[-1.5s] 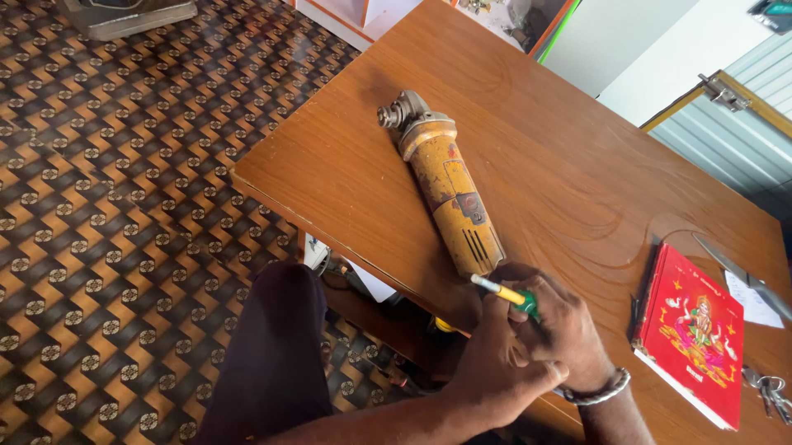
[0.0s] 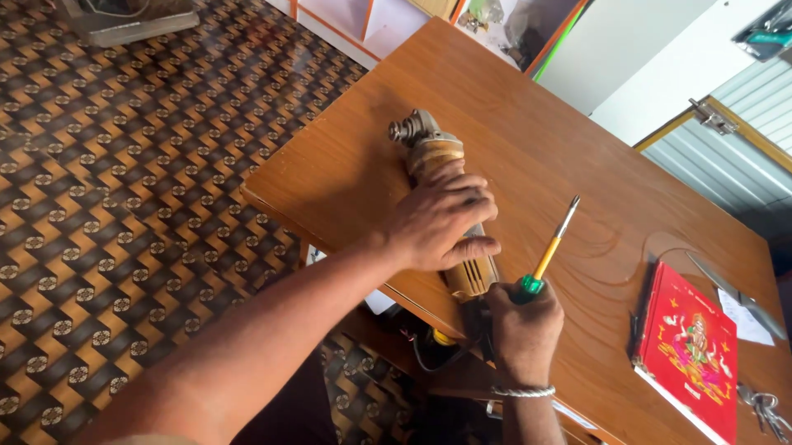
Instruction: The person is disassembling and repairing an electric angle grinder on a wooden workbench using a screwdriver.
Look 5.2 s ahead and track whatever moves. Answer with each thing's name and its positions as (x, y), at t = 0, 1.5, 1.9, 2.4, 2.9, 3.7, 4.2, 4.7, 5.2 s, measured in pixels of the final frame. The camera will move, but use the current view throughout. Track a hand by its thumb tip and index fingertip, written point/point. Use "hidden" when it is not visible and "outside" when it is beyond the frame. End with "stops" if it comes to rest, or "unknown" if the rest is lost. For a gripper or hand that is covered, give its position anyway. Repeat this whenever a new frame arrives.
green-handled screwdriver with yellow shaft: (536, 274) (556, 264) (552, 265) (554, 266) (554, 279) (559, 269) stops
left hand: (498, 253)/(483, 215) (507, 269)/(477, 226) (506, 270)/(477, 230) (504, 266)/(477, 228) (505, 271)/(476, 231) (504, 271)/(474, 230) (506, 269)/(478, 228) stops
right hand: (497, 285)/(505, 292) (519, 288)/(519, 282) (514, 290)/(520, 286) (515, 289)/(514, 285) (511, 294)/(518, 292) (514, 288)/(519, 288) (515, 288)/(521, 287) (513, 285)/(518, 284) (516, 286)/(524, 284)

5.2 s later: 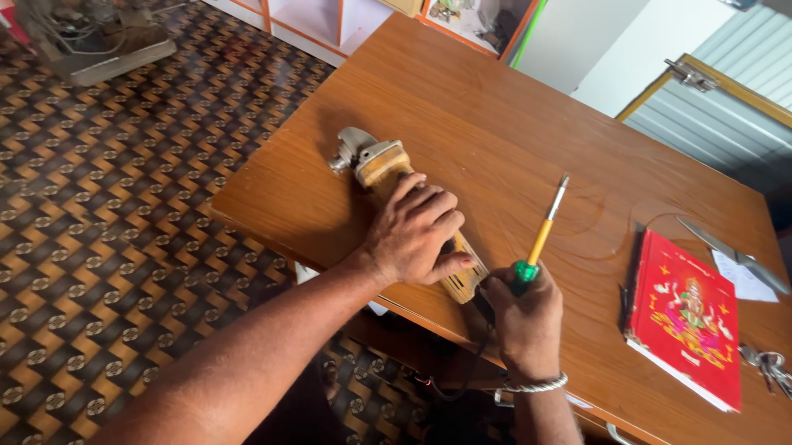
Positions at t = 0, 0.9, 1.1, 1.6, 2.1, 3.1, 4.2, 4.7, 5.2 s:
yellow angle grinder: (410, 215) (406, 214) (406, 215) (406, 213) (406, 214) (406, 212) (414, 212) (410, 212) (423, 202)
green-handled screwdriver with yellow shaft: (532, 260) (525, 260) (532, 258) (528, 262) (532, 266) (521, 255) (607, 304) (566, 292) (640, 431)
left hand: (474, 265)/(448, 222) (472, 262)/(447, 221) (471, 263)/(447, 223) (471, 261)/(448, 221) (470, 263)/(447, 223) (470, 260)/(446, 222) (452, 235)/(449, 216) (444, 220)/(450, 198) (432, 175)/(428, 178)
right hand: (491, 281)/(499, 279) (482, 282)/(494, 283) (492, 277)/(498, 277) (486, 279)/(495, 281) (482, 287)/(495, 286) (483, 277)/(495, 269) (580, 318)/(602, 327) (576, 332)/(591, 312) (585, 396)/(591, 352)

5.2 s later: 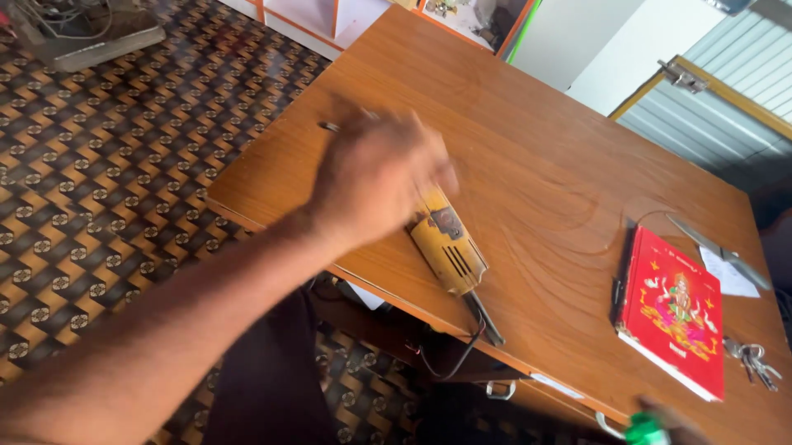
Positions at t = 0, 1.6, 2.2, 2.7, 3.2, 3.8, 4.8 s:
green-handled screwdriver with yellow shaft: (643, 428) (522, 356) hidden hidden hidden (535, 212) (516, 206)
left hand: (448, 168)/(443, 172) (526, 301)/(541, 321) outside unknown
right hand: (589, 393)/(595, 349) (544, 386)/(532, 366) unknown

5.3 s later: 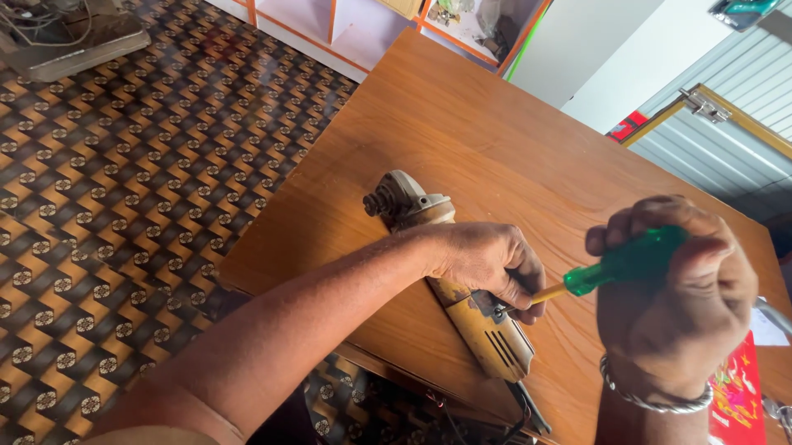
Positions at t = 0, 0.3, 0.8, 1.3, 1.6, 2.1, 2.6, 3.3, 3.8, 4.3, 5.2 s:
left hand: (530, 312)/(537, 312) (522, 322)/(519, 306) (532, 312)/(540, 309) (537, 327)/(517, 300) (533, 316)/(544, 313) (543, 316)/(552, 309) (538, 316)/(545, 301) (537, 320)/(541, 312) (536, 327)/(527, 308) (509, 330)/(520, 312) (538, 289)/(532, 298)
right hand: (724, 263)/(655, 241) (673, 252)/(657, 241) (654, 250)/(664, 228) (630, 247)/(669, 245) (650, 250)/(669, 223) (641, 258)/(684, 239) (656, 246)/(699, 238) (637, 253)/(674, 210) (627, 252)/(688, 232) (638, 255)/(709, 226) (539, 299)/(551, 285)

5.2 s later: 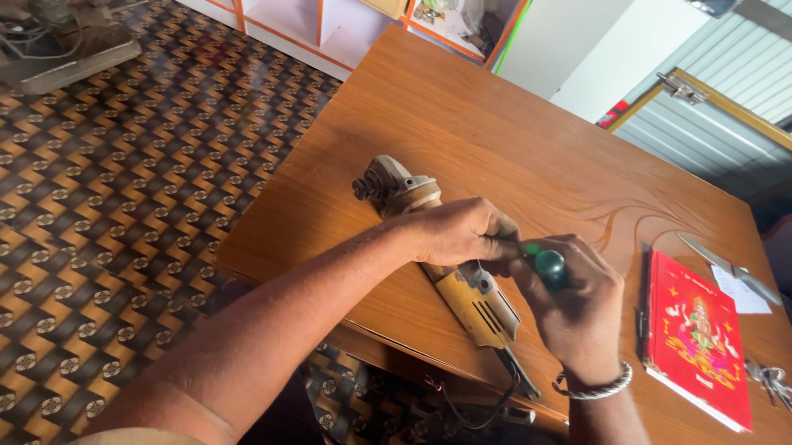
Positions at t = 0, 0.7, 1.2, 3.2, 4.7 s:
yellow angle grinder: (443, 253) (438, 250) (440, 265) (439, 269) (439, 275)
green-handled screwdriver with yellow shaft: (532, 252) (575, 300) hidden (502, 374) (472, 379)
left hand: (517, 257)/(513, 267) (461, 277)/(479, 247) (457, 300)/(451, 245) (460, 295)/(471, 256) (465, 295)/(475, 266)
right hand: (516, 263)/(527, 249) (566, 306)/(579, 303) unknown

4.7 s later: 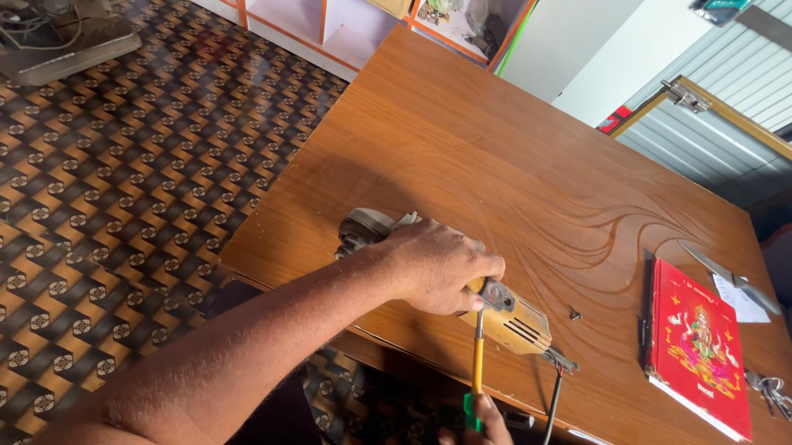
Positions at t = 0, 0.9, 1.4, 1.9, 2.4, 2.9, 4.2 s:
green-handled screwdriver with yellow shaft: (476, 386) hidden hidden (481, 383) (468, 374) (496, 372) hidden
left hand: (477, 309)/(488, 278) (488, 300)/(481, 275) (487, 301)/(480, 273) (486, 304)/(482, 271) (488, 297)/(478, 274) (490, 296)/(472, 277) (488, 311)/(485, 294)

